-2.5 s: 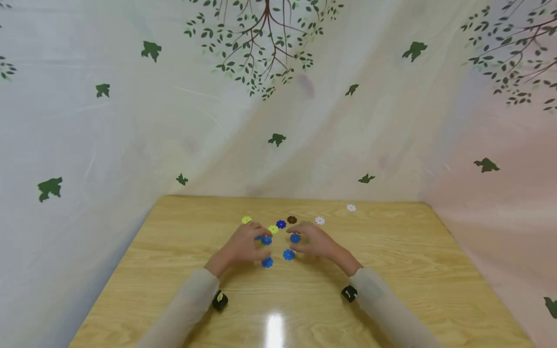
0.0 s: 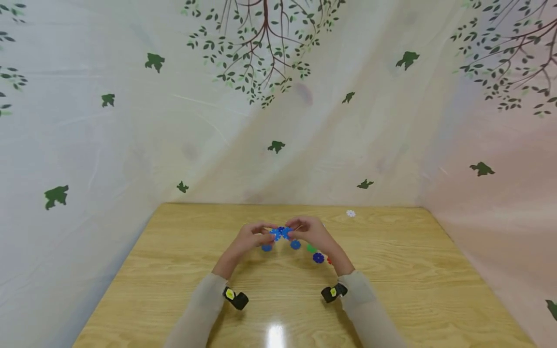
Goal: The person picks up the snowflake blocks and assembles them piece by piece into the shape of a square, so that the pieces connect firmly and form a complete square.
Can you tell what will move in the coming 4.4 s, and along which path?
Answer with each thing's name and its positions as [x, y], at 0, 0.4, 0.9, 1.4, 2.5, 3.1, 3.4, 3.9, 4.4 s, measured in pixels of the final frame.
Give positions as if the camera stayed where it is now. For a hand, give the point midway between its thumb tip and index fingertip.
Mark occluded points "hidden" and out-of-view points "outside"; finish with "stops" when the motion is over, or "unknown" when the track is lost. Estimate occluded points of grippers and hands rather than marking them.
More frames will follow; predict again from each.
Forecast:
blue snowflake block: [276, 234] [278, 227] [277, 226] [277, 226] [272, 225] [261, 227] stops
blue snowflake block: [285, 233] [285, 225] [283, 225] [283, 225] [280, 225] [273, 225] [273, 225] [272, 224] hidden
right hand: [287, 230] [288, 222] [287, 222] [286, 223] [283, 224] [289, 226] [300, 236] [313, 246] [309, 242]

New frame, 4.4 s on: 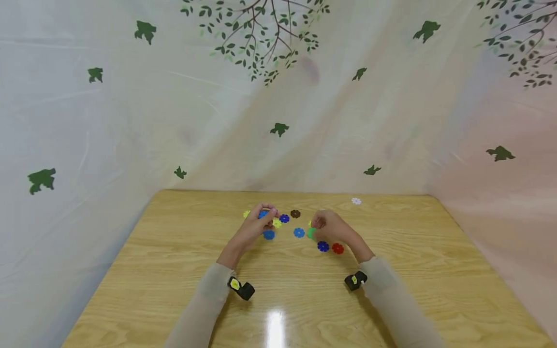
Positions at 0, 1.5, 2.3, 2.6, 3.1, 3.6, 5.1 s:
green snowflake block: [312, 233] [289, 209] [288, 210] [292, 207] [288, 210] [287, 208] [272, 208]
right hand: [313, 231] [292, 206] [291, 206] [294, 204] [292, 206] [291, 207] [297, 230]

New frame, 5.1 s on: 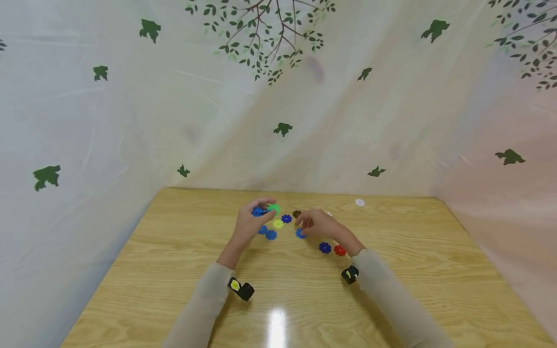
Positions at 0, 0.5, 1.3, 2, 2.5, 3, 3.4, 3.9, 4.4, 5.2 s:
blue snowflake block: [300, 233] [299, 234] [294, 224] [288, 208] stops
right hand: [299, 230] [301, 235] [295, 221] [290, 207] [288, 208] [289, 207] [291, 206] [291, 207] [290, 207] [289, 203]

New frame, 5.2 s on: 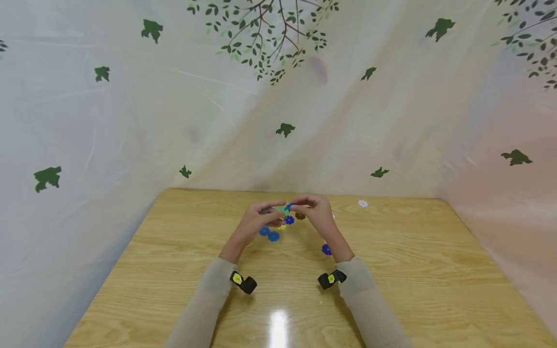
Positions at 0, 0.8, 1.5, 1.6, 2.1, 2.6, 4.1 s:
green snowflake block: [284, 211] [265, 205] [262, 203] [263, 203] [266, 208] [269, 211] [269, 212]
blue snowflake block: [288, 206] [274, 202] [271, 199] [271, 199] [274, 204] [279, 208] [279, 210]
blue snowflake block: [273, 236] [273, 236] [273, 238] [275, 238] [283, 224] [291, 205] [286, 207]
left hand: [286, 208] [275, 204] [274, 200] [274, 200] [278, 205] [281, 210] [282, 210]
right hand: [291, 204] [276, 226] [274, 238] [275, 238] [284, 220] [292, 203] [288, 204]

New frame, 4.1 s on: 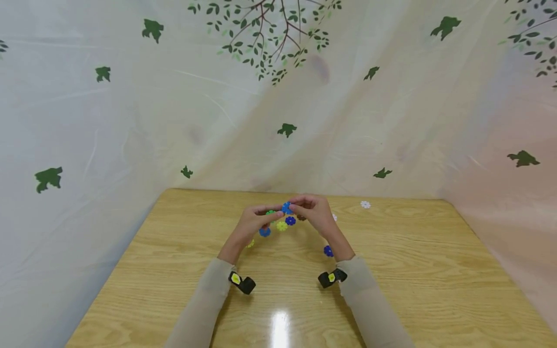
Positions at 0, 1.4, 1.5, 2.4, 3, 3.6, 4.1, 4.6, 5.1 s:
blue snowflake block: hidden [268, 234] [269, 236] [284, 252] [287, 251] [290, 251] stops
green snowflake block: [271, 213] [277, 219] [279, 226] [289, 235] [290, 234] [291, 234] [292, 234] [288, 237] [289, 238]
blue snowflake block: [280, 211] hidden hidden hidden hidden [291, 225] [292, 225] [288, 229] [289, 229]
blue snowflake block: [287, 208] [290, 208] [290, 208] [292, 216] [293, 216] [291, 216] [291, 216] stops
dark blue snowflake block: [328, 250] [328, 250] [328, 250] [328, 250] [322, 239] [303, 215] [301, 216] [298, 218] [297, 218]
left hand: [283, 211] [290, 208] [291, 209] [293, 219] [294, 221] [292, 221] stops
right hand: [290, 204] [292, 202] [293, 202] [325, 240] [324, 239] [306, 215] [304, 217] [299, 219] [299, 219]

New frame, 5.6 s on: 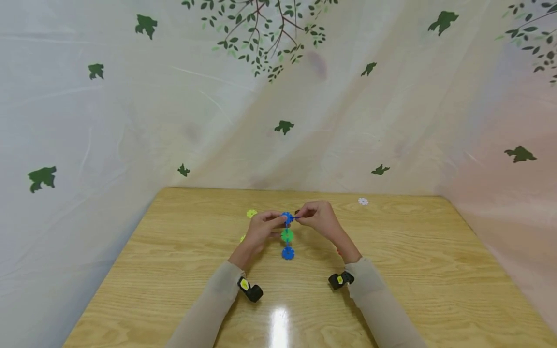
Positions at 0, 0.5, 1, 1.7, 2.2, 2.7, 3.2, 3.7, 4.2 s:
red snowflake block: [342, 251] [342, 251] [342, 251] [342, 251] [343, 251] [332, 241] [306, 216] [300, 214] [296, 214]
right hand: [297, 218] [296, 218] [294, 221] [328, 233] [345, 251] [334, 240] [308, 215] [302, 211] [298, 211]

